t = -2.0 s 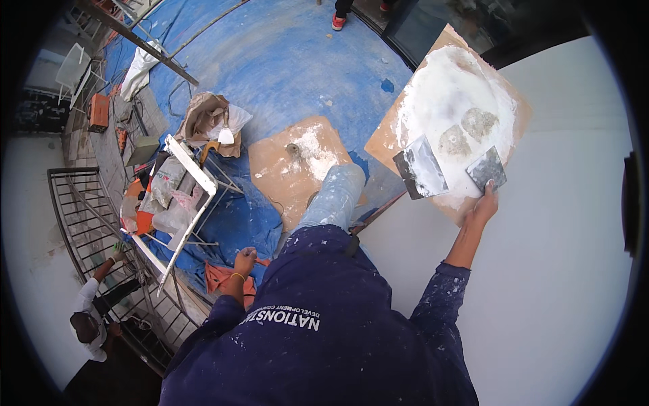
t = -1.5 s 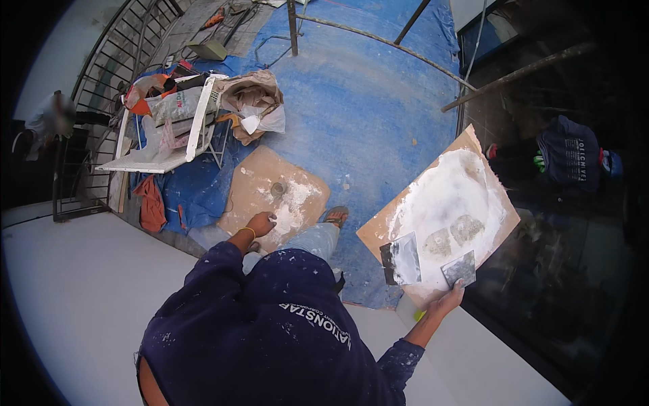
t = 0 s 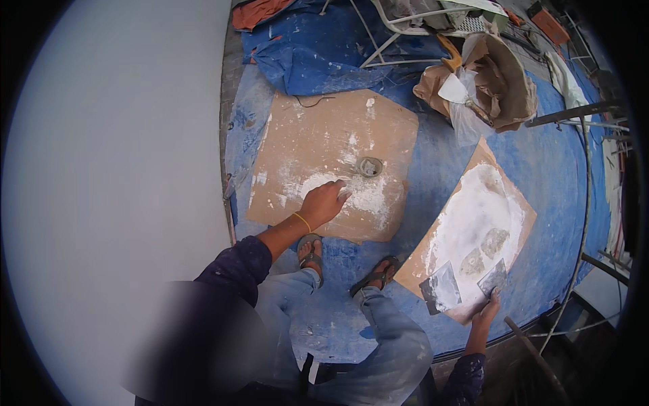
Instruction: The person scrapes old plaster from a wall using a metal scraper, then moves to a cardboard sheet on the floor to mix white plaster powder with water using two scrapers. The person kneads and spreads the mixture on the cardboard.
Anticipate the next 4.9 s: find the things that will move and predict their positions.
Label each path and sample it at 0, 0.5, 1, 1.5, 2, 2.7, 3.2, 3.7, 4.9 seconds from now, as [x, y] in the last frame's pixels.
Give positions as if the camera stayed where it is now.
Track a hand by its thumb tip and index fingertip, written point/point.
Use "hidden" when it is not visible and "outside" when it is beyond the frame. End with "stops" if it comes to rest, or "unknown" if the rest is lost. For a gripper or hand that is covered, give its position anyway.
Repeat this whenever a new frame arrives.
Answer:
plaster-covered cardboard mixing board: [472, 233] [430, 203] [391, 188] [381, 195] [369, 188] [341, 161] [335, 179] [356, 169] [350, 178]
small metal scraper: [493, 279] [442, 233] [407, 221] [394, 226] [386, 221] [376, 197] [368, 224] [386, 200] [380, 216]
wide plaster-coated scraper with black grip: [441, 289] [399, 252] [365, 252] [350, 258] [344, 257] [340, 230] [333, 255] [333, 255] [352, 207]
clear plastic cup with blue band: [369, 166] [371, 165] [249, 159] [234, 151] [229, 163] [237, 175] [225, 154] stops
left hand: [349, 195]/[341, 187] [343, 178]/[339, 177] [229, 186]/[231, 191] [215, 175]/[216, 175] [211, 184]/[213, 188] [247, 170]/[241, 162] [348, 233]/[351, 219] [307, 183]/[303, 176] [344, 191]/[336, 187]
right hand: [496, 287]/[493, 282] [447, 240]/[446, 235] [414, 227]/[411, 224] [399, 231]/[398, 227] [392, 224]/[389, 223] [380, 202]/[379, 204] [371, 228]/[373, 227] [391, 203]/[390, 202] [380, 220]/[382, 222]

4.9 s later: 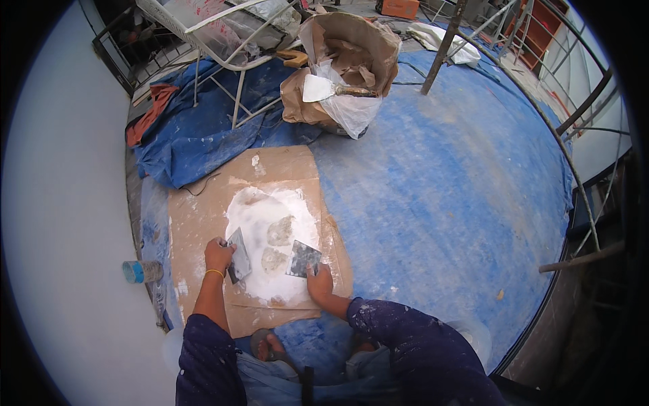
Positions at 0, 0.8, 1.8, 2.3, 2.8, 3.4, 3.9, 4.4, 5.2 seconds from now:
small metal scraper: [305, 260] [292, 266] [282, 215] [283, 205] [266, 201] [254, 234] [281, 213] [212, 233] [211, 261]
wide plaster-coated scraper with black grip: [237, 256] [135, 233] [142, 211] [182, 234] [205, 260] [206, 264] [201, 288] [204, 305] [202, 316]
left hand: [235, 248]/[225, 248] [141, 201]/[141, 200] [123, 203]/[126, 197] [194, 227]/[191, 226] [217, 249]/[209, 249] [218, 253]/[209, 253] [215, 277]/[205, 277] [214, 290]/[205, 291] [211, 300]/[206, 298]
right hand: [308, 265]/[316, 267] [295, 267]/[301, 259] [272, 216]/[279, 214] [280, 202]/[291, 193] [259, 204]/[270, 193] [254, 228]/[261, 212] [269, 215]/[282, 205] [212, 233]/[215, 217] [211, 265]/[207, 251]

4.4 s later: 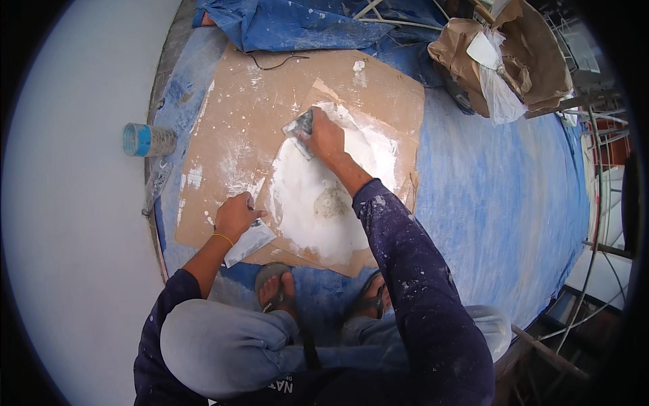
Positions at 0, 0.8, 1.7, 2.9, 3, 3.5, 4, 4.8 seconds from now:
small metal scraper: [300, 132] [281, 172] [292, 212] [308, 249] [311, 252] [298, 249] [283, 240] [269, 232]
wide plaster-coated scraper with black grip: [249, 239] [240, 247] [235, 246] [236, 238] [236, 241] [237, 238] [234, 242] [229, 240]
left hand: [265, 214]/[248, 210] [251, 225]/[242, 218] [247, 227]/[237, 219] [248, 219]/[241, 210] [247, 221]/[239, 212] [248, 217]/[242, 209] [245, 220]/[238, 211] [240, 218]/[233, 212]
right hand: [301, 132]/[316, 111] [278, 177]/[282, 155] [298, 221]/[288, 212] [321, 268]/[304, 249] [313, 266]/[297, 247] [306, 266]/[294, 245] [290, 260]/[281, 237] [272, 248]/[267, 223]

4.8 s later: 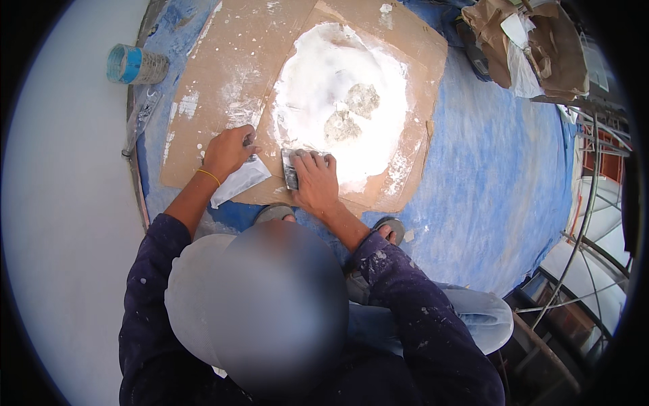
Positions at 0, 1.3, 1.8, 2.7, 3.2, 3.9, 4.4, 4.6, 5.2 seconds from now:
small metal scraper: [294, 168] [282, 153] [297, 143] hidden hidden hidden [337, 124] [315, 120] [311, 152]
wide plaster-coated scraper with black grip: [240, 178] [241, 177] [247, 173] hidden hidden hidden [267, 174] [253, 178] [247, 177]
left hand: [257, 150]/[247, 142] [259, 147]/[246, 141] [263, 144]/[250, 137] [333, 174]/[329, 141] [366, 169]/[360, 137] [354, 162]/[342, 135] [286, 151]/[282, 94] [275, 157]/[269, 101] [267, 155]/[259, 102]
right hand: [295, 188]/[294, 157] [282, 173]/[291, 140] [289, 166]/[301, 133] [375, 170]/[382, 151] [363, 168]/[371, 146] [368, 198]/[375, 171] [329, 154]/[337, 118] [314, 155]/[315, 117] [310, 175]/[302, 145]

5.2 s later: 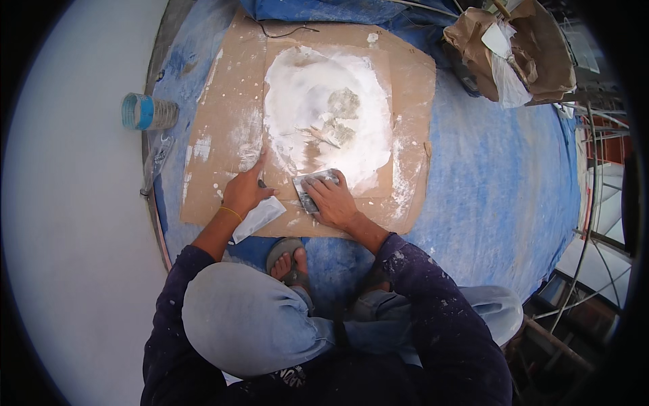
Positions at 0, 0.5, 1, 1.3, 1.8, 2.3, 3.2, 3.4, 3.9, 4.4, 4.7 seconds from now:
small metal scraper: [312, 190] [302, 168] [300, 142] [316, 186] [333, 151] [336, 156] [345, 116] [348, 114] [350, 97] [365, 82] [324, 52]
wide plaster-coated scraper with black grip: [259, 215] [264, 211] [268, 215] [259, 216] [266, 211] [272, 209] [275, 201] [278, 197] [275, 199] [272, 189] [273, 182]
left hand: [274, 195]/[263, 149] [279, 192]/[269, 148] [284, 194]/[273, 151] [274, 193]/[261, 150] [282, 187]/[271, 144] [285, 187]/[273, 143] [289, 181]/[276, 139] [291, 178]/[280, 136] [290, 177]/[275, 135] [285, 169]/[272, 128] [286, 164]/[272, 126]
right hand: [313, 210]/[305, 184] [305, 192]/[300, 164] [297, 164]/[299, 137] [317, 200]/[311, 178] [336, 164]/[330, 139] [346, 178]/[330, 153] [361, 139]/[344, 118] [359, 134]/[346, 113] [368, 116]/[354, 97] [374, 96]/[355, 79] [335, 59]/[322, 46]

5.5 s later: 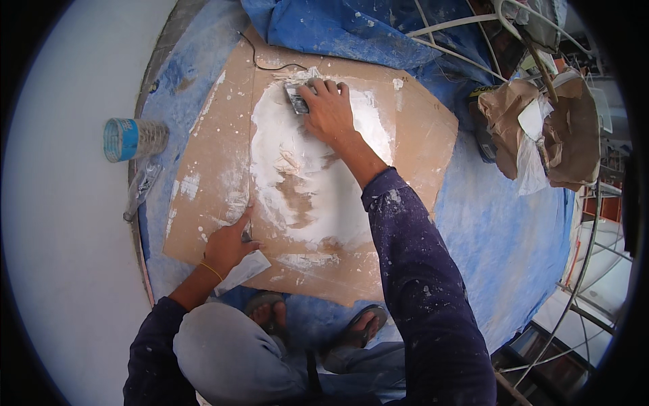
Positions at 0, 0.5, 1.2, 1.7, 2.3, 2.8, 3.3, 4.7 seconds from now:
small metal scraper: [298, 95] [284, 75] [253, 165] [249, 126] [258, 160] [336, 104] [341, 90] [209, 308]
wide plaster-coated scraper with black grip: [244, 269] [240, 270] [234, 278] [232, 278] [227, 273] [236, 274] [244, 274] [198, 267]
left hand: [261, 248]/[250, 201] [256, 251]/[246, 204] [251, 259]/[241, 212] [251, 257]/[239, 209] [248, 252]/[237, 203] [253, 251]/[242, 202] [262, 252]/[251, 204] [167, 266]/[175, 261]
right hand: [312, 117]/[300, 92] [294, 90]/[288, 72] [270, 180]/[252, 161] [258, 150]/[248, 128] [267, 179]/[253, 159] [343, 122]/[335, 97] [347, 104]/[349, 86] [215, 306]/[217, 278]

